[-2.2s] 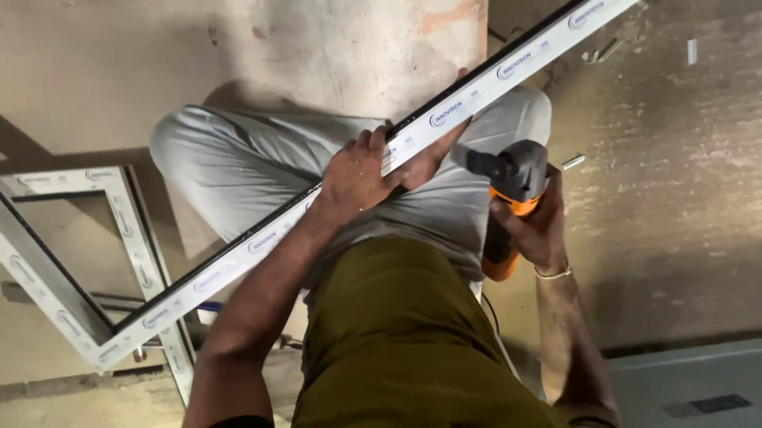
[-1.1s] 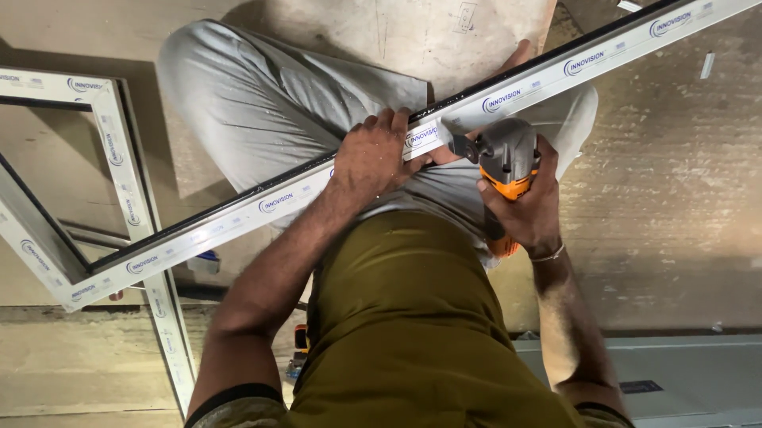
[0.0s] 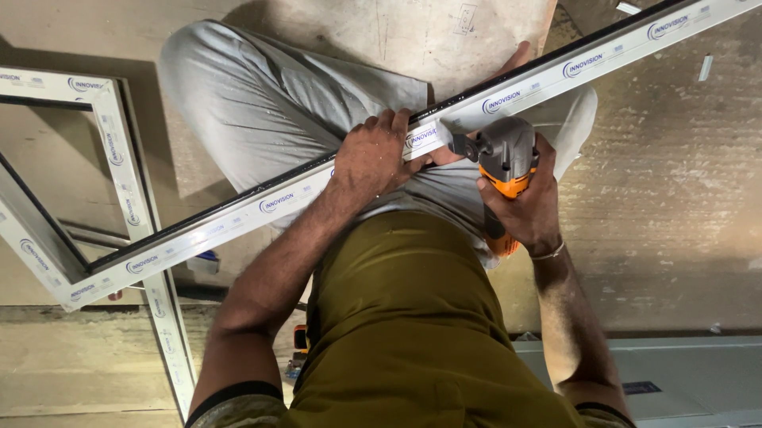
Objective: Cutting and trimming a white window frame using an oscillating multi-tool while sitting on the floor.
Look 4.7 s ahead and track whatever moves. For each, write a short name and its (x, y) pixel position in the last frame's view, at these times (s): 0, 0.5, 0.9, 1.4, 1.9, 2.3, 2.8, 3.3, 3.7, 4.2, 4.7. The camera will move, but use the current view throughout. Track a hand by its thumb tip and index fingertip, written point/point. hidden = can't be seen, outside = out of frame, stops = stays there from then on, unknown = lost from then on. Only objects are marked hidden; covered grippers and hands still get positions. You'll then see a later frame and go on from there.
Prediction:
orange and grey oscillating multi-tool: (510, 182) (510, 184) (509, 183) (508, 182) (507, 181) (509, 178) (509, 177) (510, 176) (549, 176) (510, 183) (508, 178)
left hand: (426, 161)/(401, 114) (425, 161)/(401, 115) (427, 161)/(401, 116) (428, 161)/(400, 119) (426, 163)/(400, 119) (424, 163)/(401, 117) (426, 161)/(402, 116) (401, 176)/(377, 122) (429, 159)/(400, 123) (419, 168)/(388, 133) (418, 166)/(391, 130)
right hand: (480, 182)/(531, 130) (481, 182)/(532, 130) (481, 182)/(532, 129) (481, 180)/(536, 129) (480, 180)/(535, 128) (481, 178)/(534, 123) (481, 178)/(534, 121) (483, 177)/(535, 120) (517, 177)/(581, 132) (483, 185)/(533, 131) (480, 180)/(528, 125)

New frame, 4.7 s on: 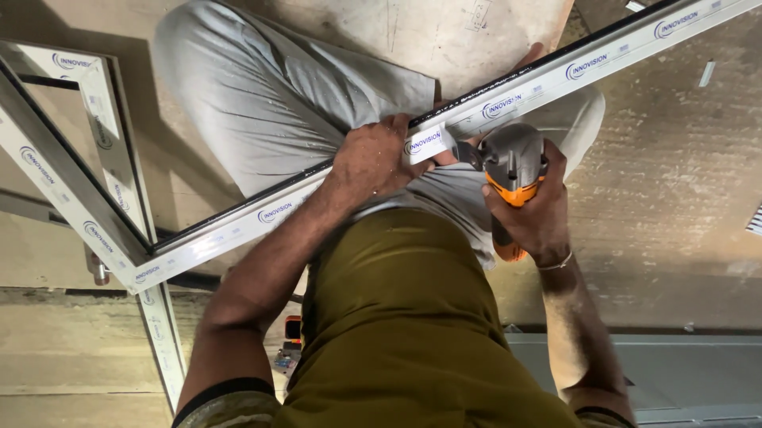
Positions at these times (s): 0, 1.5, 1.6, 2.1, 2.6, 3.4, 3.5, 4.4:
large white window frame: (431, 137) (431, 137) (430, 137) (429, 138) (429, 137) (428, 135) (428, 136) (462, 129)
orange and grey oscillating multi-tool: (516, 189) (514, 189) (514, 188) (513, 185) (513, 185) (511, 183) (512, 184) (582, 209)
left hand: (424, 169)/(398, 131) (425, 172)/(396, 133) (425, 172)/(397, 133) (423, 169)/(398, 132) (423, 170)/(397, 131) (425, 171)/(396, 131) (425, 171)/(395, 131) (444, 149)/(427, 113)
right hand: (486, 188)/(540, 136) (486, 186)/(540, 132) (487, 187)/(541, 132) (486, 185)/(541, 128) (485, 183)/(540, 127) (485, 183)/(539, 127) (484, 183)/(539, 127) (570, 199)/(614, 174)

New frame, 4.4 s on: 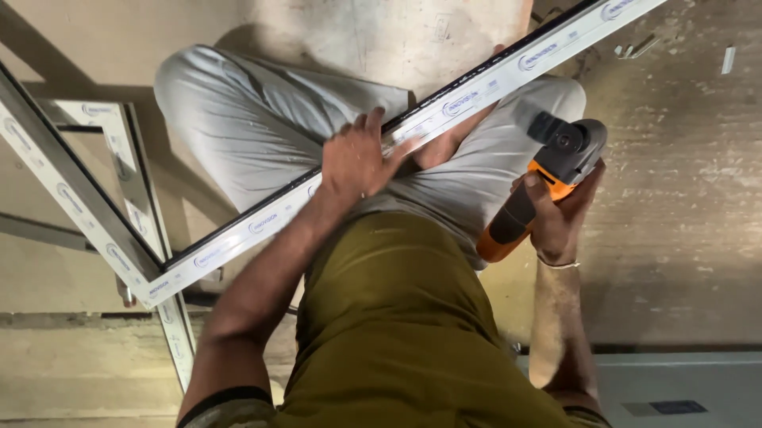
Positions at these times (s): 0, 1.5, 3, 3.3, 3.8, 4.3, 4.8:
large white window frame: (423, 125) (236, 336) (262, 252) (268, 247) (269, 247) (247, 255) (261, 264)
orange and grey oscillating multi-tool: (545, 187) outside (682, 261) (698, 255) (687, 270) (612, 296) (566, 283)
left hand: (408, 145)/(389, 115) (125, 328)/(70, 316) (247, 316)/(77, 265) (255, 308)/(89, 271) (265, 302)/(103, 263) (248, 298)/(88, 245) (146, 261)/(88, 251)

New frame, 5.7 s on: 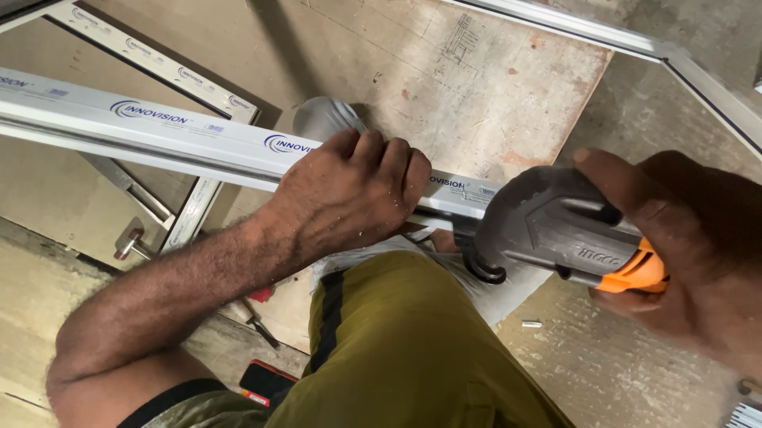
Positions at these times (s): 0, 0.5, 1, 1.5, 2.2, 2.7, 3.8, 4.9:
large white window frame: (458, 197) (454, 198) (455, 201) (458, 199) (451, 197) (452, 197) (439, 197) (439, 195)
orange and grey oscillating multi-tool: (589, 241) (573, 253) (583, 256) (577, 252) (565, 253) (579, 259) (541, 251) (575, 262)
left hand: (410, 181)/(387, 164) (409, 181)/(394, 156) (415, 200)/(390, 164) (413, 191)/(392, 158) (413, 212)/(394, 159) (420, 217)/(388, 166) (420, 220)/(391, 159) (415, 216)/(390, 154)
right hand: (601, 256)/(568, 196) (589, 282)/(573, 175) (592, 278)/(587, 186) (583, 281)/(581, 184) (591, 289)/(589, 185) (596, 306)/(589, 191) (581, 301)/(547, 199) (610, 320)/(577, 201)

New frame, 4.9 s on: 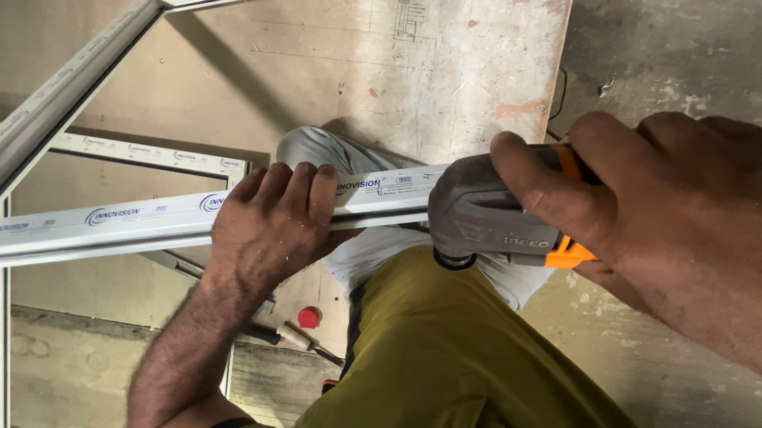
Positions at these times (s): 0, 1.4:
orange and grey oscillating multi-tool: (524, 220) (484, 215)
right hand: (586, 267)/(500, 158) (543, 243)/(487, 154)

